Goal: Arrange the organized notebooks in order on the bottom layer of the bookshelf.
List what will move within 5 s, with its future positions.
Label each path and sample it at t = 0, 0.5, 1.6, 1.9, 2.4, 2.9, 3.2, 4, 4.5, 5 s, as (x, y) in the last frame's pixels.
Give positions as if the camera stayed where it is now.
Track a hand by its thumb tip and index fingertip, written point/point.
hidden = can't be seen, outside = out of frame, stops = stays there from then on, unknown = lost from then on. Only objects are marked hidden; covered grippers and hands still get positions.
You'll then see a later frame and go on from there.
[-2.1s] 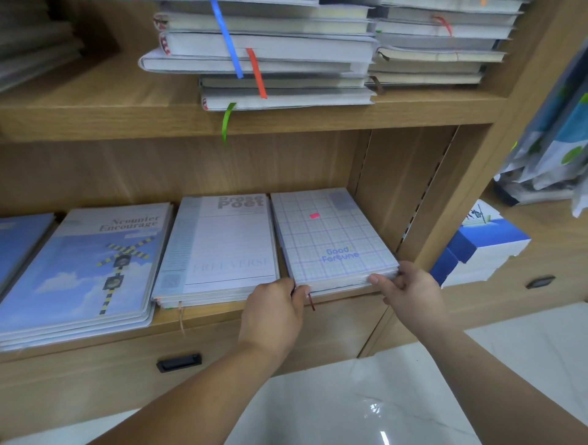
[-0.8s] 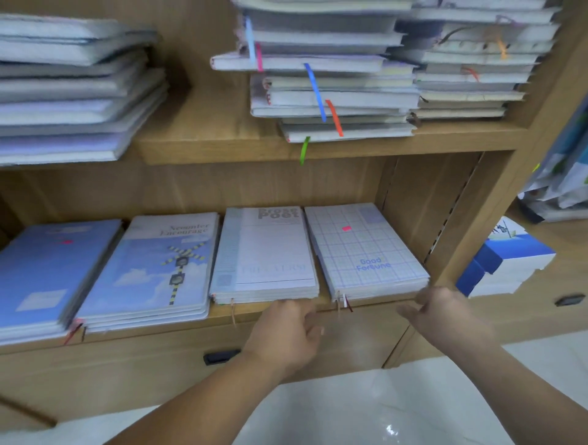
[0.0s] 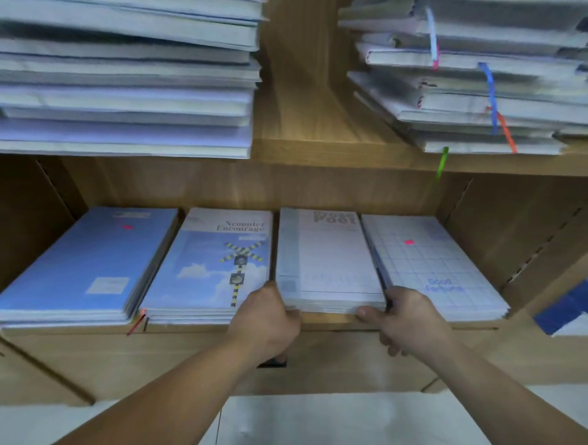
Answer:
white Prose Poet notebook stack: (326, 258) (329, 266) (328, 265) (327, 266) (327, 268) (311, 266) stops
sky-cover Encourage notebook stack: (216, 262) (216, 262) (216, 262) (216, 262) (216, 262) (216, 262) (219, 264) (230, 262) (231, 254) (231, 254)
left hand: (295, 308)/(286, 305) (302, 324)/(290, 326) (292, 306)/(270, 318) (293, 311)/(270, 318) (287, 315)/(270, 311) (153, 360)/(129, 362) (156, 325)/(127, 337) (160, 312)/(138, 318) (104, 386)/(114, 348) outside
right hand: (359, 306)/(382, 314) (362, 324)/(380, 325) (364, 311)/(401, 322) (361, 316)/(398, 321) (372, 314)/(401, 314) (239, 323)/(272, 321) (241, 319)/(266, 330) (236, 317)/(260, 325) (163, 324)/(216, 308) outside

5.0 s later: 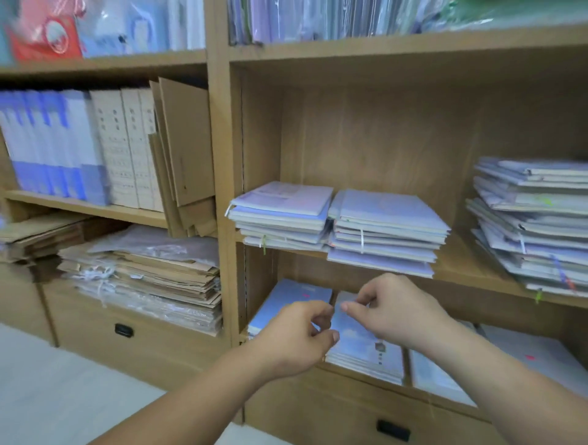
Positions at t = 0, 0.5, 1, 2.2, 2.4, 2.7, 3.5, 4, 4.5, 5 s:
blue Ferris wheel notebook bundle: (388, 216) (384, 212) (393, 213) (381, 201) (385, 206) (394, 215) (399, 231) (410, 271) (428, 405) (375, 391)
left hand: (337, 328)/(335, 311) (352, 203)/(331, 211) (364, 208)/(351, 223) (370, 225)/(358, 204) (369, 241)/(357, 207) (364, 245)/(361, 216) (362, 223)/(348, 230) (369, 273)/(376, 260) (378, 429)/(369, 351) (331, 379)/(342, 360)
right hand: (340, 301)/(364, 317) (417, 206)/(440, 223) (421, 209)/(430, 217) (378, 203)/(391, 202) (409, 212)/(404, 198) (415, 222)/(414, 201) (443, 225)/(438, 229) (459, 282)/(459, 254) outside/(493, 338) (409, 395)/(419, 361)

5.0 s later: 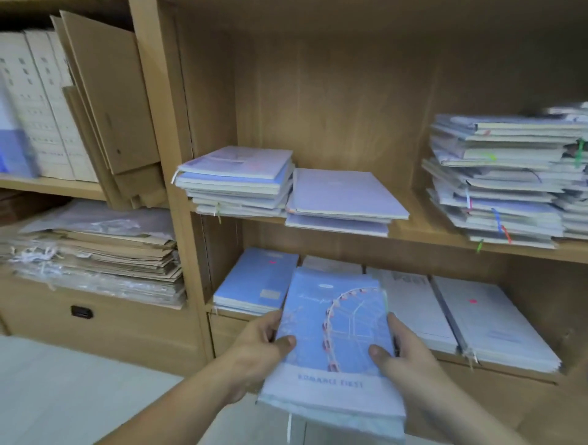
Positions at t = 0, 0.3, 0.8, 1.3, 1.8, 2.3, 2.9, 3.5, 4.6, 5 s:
blue Ferris wheel notebook bundle: (334, 344) (274, 298) (273, 290) (298, 318) (317, 345) (371, 89) (362, 118) (371, 108) (243, 312) (260, 267)
left hand: (292, 339)/(302, 320) (242, 289)/(247, 276) (244, 289)/(239, 271) (266, 334)/(256, 277) (256, 339)/(271, 275) (326, 108)/(296, 20) (318, 144)/(311, 103) (316, 154)/(305, 97) (188, 327)/(195, 283) (222, 270)/(223, 256)
right hand: (365, 345)/(375, 313) (301, 299)/(306, 277) (299, 290)/(301, 271) (332, 332)/(343, 268) (385, 364)/(380, 265) (413, 121)/outside (393, 161)/(444, 90) (392, 169)/(448, 95) (267, 350)/(285, 293) (280, 284)/(291, 259)

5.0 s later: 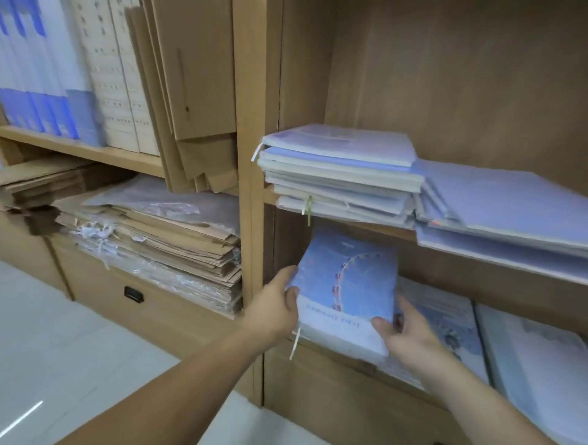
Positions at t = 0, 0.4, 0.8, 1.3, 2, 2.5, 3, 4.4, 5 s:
blue Ferris wheel notebook bundle: (345, 289) (341, 284) (333, 292) (327, 293) (325, 290) stops
left hand: (294, 285)/(295, 265) (295, 274)/(294, 262) (296, 294)/(297, 286) (289, 329)/(276, 291) (298, 327)/(285, 277) (290, 319)/(285, 278) (293, 311)/(284, 280) (291, 316)/(290, 299) (293, 322)/(289, 297)
right hand: (371, 317)/(385, 283) (374, 296)/(386, 276) (356, 307)/(364, 296) (333, 350)/(364, 302) (329, 342)/(359, 294) (334, 340)/(364, 300) (328, 331)/(362, 303) (335, 340)/(360, 303) (338, 341)/(361, 301)

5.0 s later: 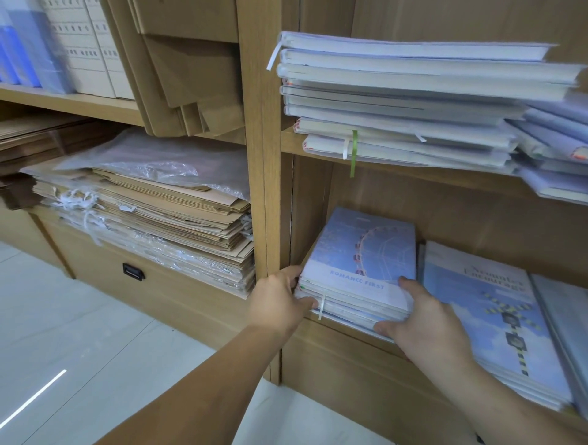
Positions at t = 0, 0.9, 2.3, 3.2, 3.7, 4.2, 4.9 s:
blue Ferris wheel notebook bundle: (360, 261) (362, 261) (381, 262) hidden hidden hidden hidden
purple Pursuing Dreams notebook bundle: (559, 127) (559, 127) (559, 127) (559, 127) (559, 127) (578, 144) outside
left hand: (318, 302)/(311, 274) (310, 291)/(306, 286) (313, 302)/(293, 306) (314, 316)/(302, 317) outside outside outside
right hand: (373, 324)/(400, 276) (375, 311)/(398, 296) (380, 321)/(409, 353) (392, 337)/(421, 351) unknown

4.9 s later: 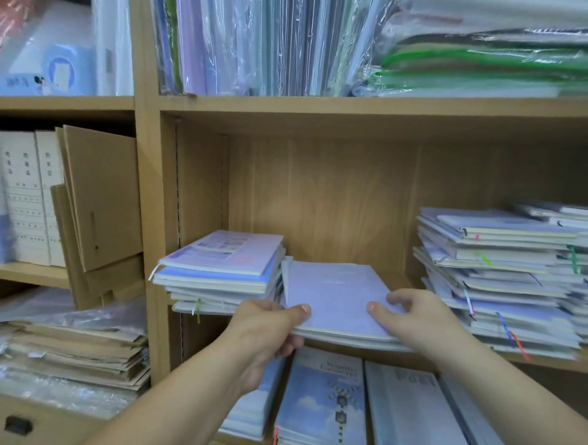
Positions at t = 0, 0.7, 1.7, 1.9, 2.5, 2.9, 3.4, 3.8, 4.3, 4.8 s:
purple Pursuing Dreams notebook bundle: (338, 301) (352, 275) (352, 239) (334, 241) (226, 441) (306, 425) (334, 382) (326, 394) (324, 397) (327, 391)
left hand: (309, 306)/(298, 317) (306, 301)/(299, 275) (303, 285)/(301, 237) (278, 298)/(282, 257) outside outside/(256, 436) (292, 403)/(289, 370) (287, 400)/(287, 379) outside/(289, 415) (296, 428)/(284, 416)
right hand: (369, 299)/(385, 294) (402, 304)/(425, 245) (390, 287)/(420, 233) (377, 294)/(422, 226) outside/(293, 419) outside/(365, 415) (364, 414)/(371, 379) (356, 407)/(360, 385) outside/(358, 400) outside/(353, 395)

